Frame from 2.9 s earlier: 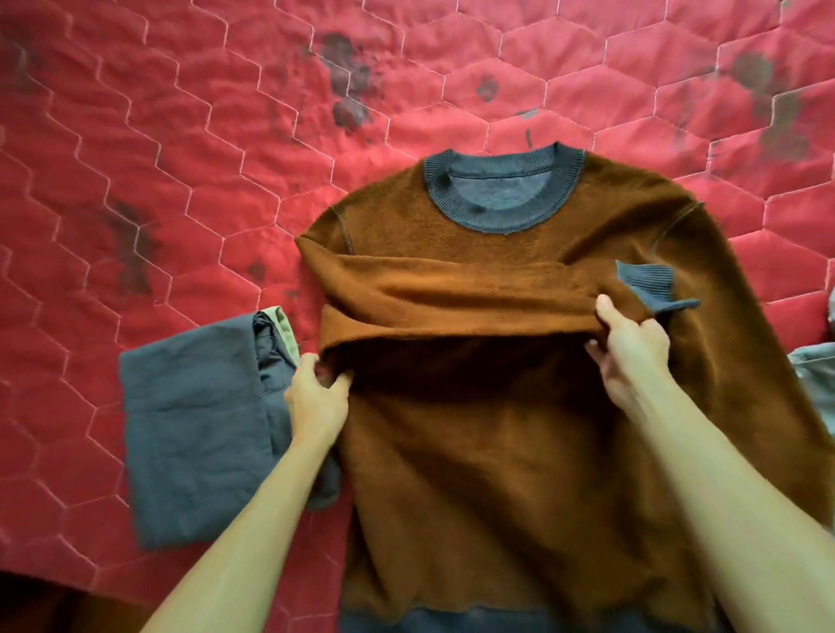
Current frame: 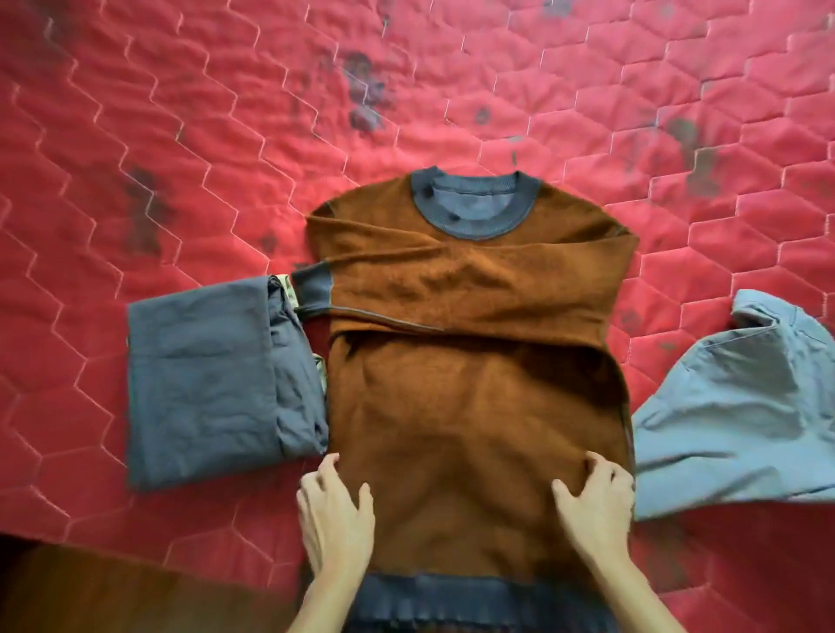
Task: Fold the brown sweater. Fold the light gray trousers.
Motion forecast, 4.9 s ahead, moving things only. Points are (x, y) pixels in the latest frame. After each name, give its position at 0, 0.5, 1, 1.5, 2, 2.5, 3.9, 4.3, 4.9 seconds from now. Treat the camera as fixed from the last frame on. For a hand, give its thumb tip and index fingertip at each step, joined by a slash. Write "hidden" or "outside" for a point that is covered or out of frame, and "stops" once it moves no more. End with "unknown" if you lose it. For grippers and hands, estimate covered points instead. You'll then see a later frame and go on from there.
brown sweater: (470, 392) (473, 402) (485, 275) (475, 272) (466, 291) (395, 305) (213, 392) (221, 391) (221, 391)
left hand: (368, 499)/(338, 470) (334, 575)/(318, 567) (260, 173)/(264, 191) (374, 293)/(324, 298) (376, 375)/(362, 322) (310, 288)/(350, 311) (173, 373)/(167, 336) (142, 368)/(122, 344) (460, 347)/(454, 317)

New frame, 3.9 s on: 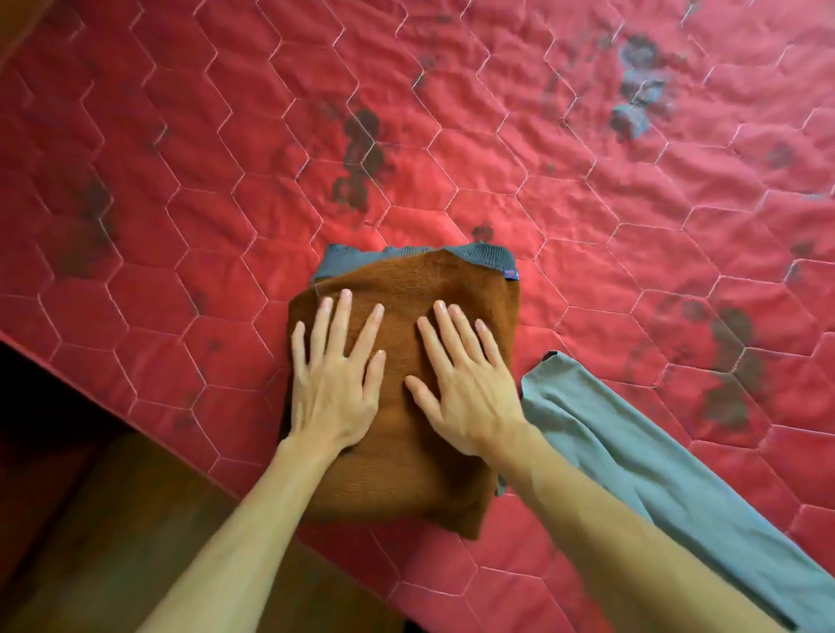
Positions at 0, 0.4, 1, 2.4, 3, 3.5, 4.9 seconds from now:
left hand: (377, 355)/(376, 310) (361, 346)/(336, 307) (726, 448)/(715, 404) unknown
right hand: (414, 378)/(428, 324) (518, 365)/(534, 333) outside outside unknown

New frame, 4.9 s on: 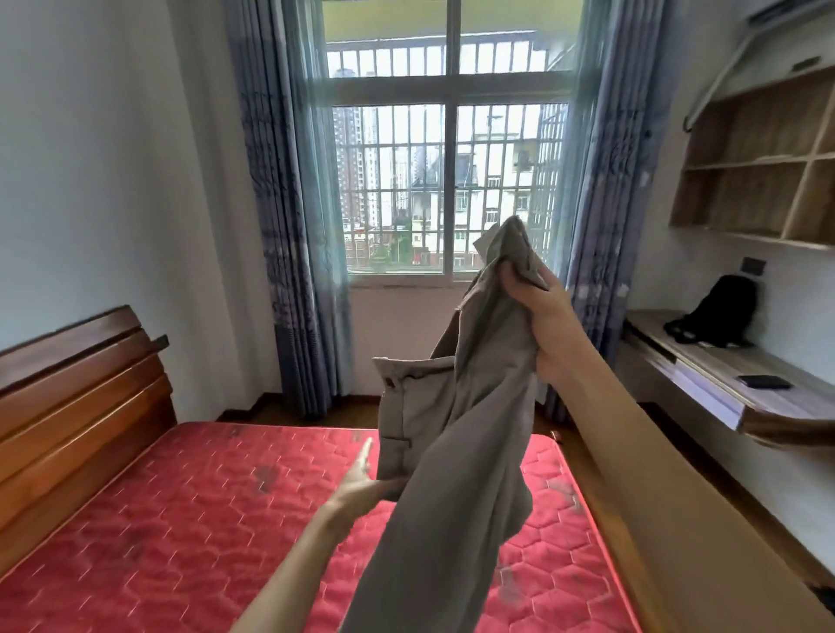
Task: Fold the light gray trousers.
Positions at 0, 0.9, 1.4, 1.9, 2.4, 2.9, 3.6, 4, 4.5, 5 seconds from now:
light gray trousers: (450, 463) (487, 450) (468, 406) (444, 448) (438, 431) (461, 427) (439, 392) (413, 344) (430, 378) (426, 376)
left hand: (421, 490)/(381, 446) (383, 316)/(375, 305) (449, 244)/(433, 255) (491, 245)/(441, 259) (408, 263)/(421, 255) (408, 342)/(396, 274) (415, 277)/(394, 263) (398, 255)/(381, 249) (381, 294)/(364, 253) (408, 233)/(383, 231)
right hand: (489, 274)/(489, 258) (595, 328)/(619, 315) (461, 279)/(485, 266) (423, 306)/(416, 278) (480, 316)/(522, 298) (477, 301)/(476, 311) (478, 278)/(477, 270) (462, 258)/(464, 252) (461, 251)/(456, 253) (473, 244)/(486, 263)

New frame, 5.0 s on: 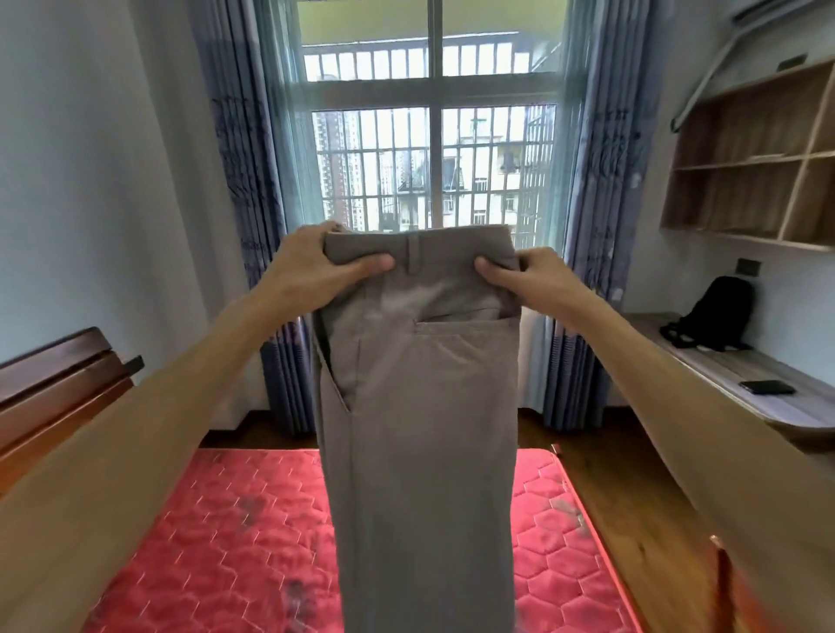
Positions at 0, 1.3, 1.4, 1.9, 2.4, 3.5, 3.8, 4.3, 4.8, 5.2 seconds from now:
light gray trousers: (420, 437) (384, 415) (381, 446) (356, 495) (372, 416) (254, 347) (236, 366) (314, 414) (322, 415) (394, 477)
left hand: (393, 261)/(362, 258) (360, 234)/(321, 217) (355, 237)/(318, 221) (348, 259)/(319, 249) (329, 213)/(309, 206) outside outside (143, 97)/(94, 99) (212, 160)/(185, 172) (368, 183)/(353, 186)
right hand: (471, 269)/(486, 289) (460, 245)/(458, 234) (453, 250)/(456, 241) (441, 494)/(443, 510) (395, 463)/(426, 429) outside/(264, 542) (316, 557)/(316, 535) (452, 507)/(444, 502) (532, 531)/(527, 522) (453, 353)/(484, 299)

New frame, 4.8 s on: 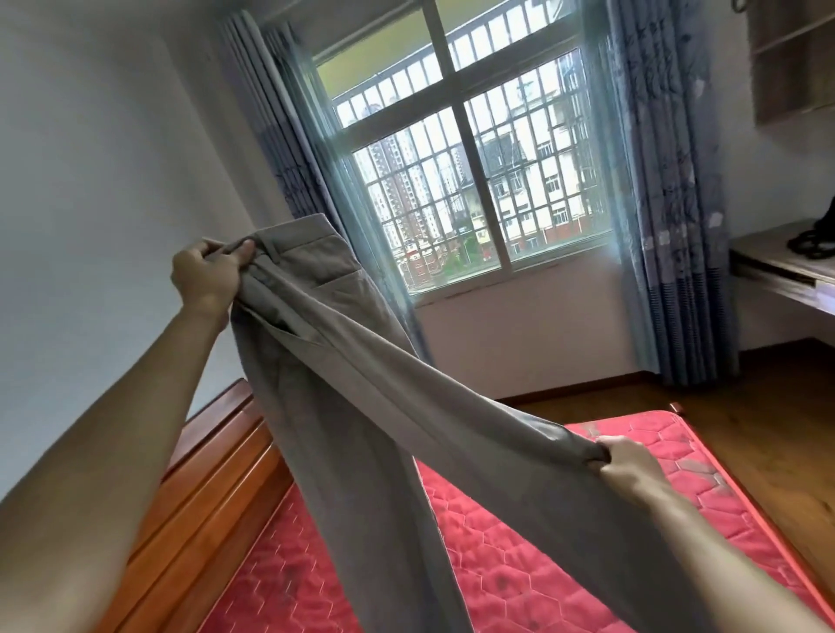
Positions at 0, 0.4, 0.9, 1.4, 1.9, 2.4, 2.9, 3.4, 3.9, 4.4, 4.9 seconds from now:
light gray trousers: (372, 398) (415, 428) (436, 413) (442, 357) (441, 394) outside outside outside outside outside outside
left hand: (255, 240)/(241, 254) (342, 224)/(332, 230) (360, 262)/(339, 267) (351, 216)/(332, 215) (398, 319)/(376, 316) outside outside outside outside outside outside
right hand: (594, 473)/(587, 466) (447, 328)/(478, 277) (425, 254)/(448, 261) (435, 217)/(422, 208) (494, 307)/(481, 302) outside outside outside outside outside outside

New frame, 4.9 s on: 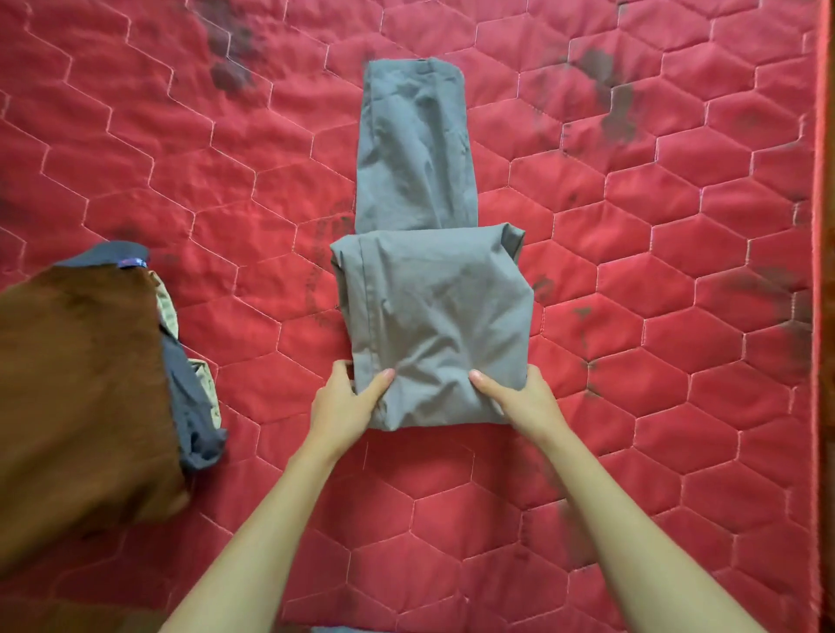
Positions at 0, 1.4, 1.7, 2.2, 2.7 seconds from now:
light gray trousers: (433, 300) (378, 335) (164, 350) (36, 406) (16, 421)
left hand: (392, 371)/(367, 371) (352, 349)/(346, 350) (100, 387)/(94, 338) outside outside
right hand: (464, 373)/(495, 373) (402, 354)/(403, 363) (214, 412)/(224, 383) (49, 427)/(105, 391) (43, 418)/(101, 429)

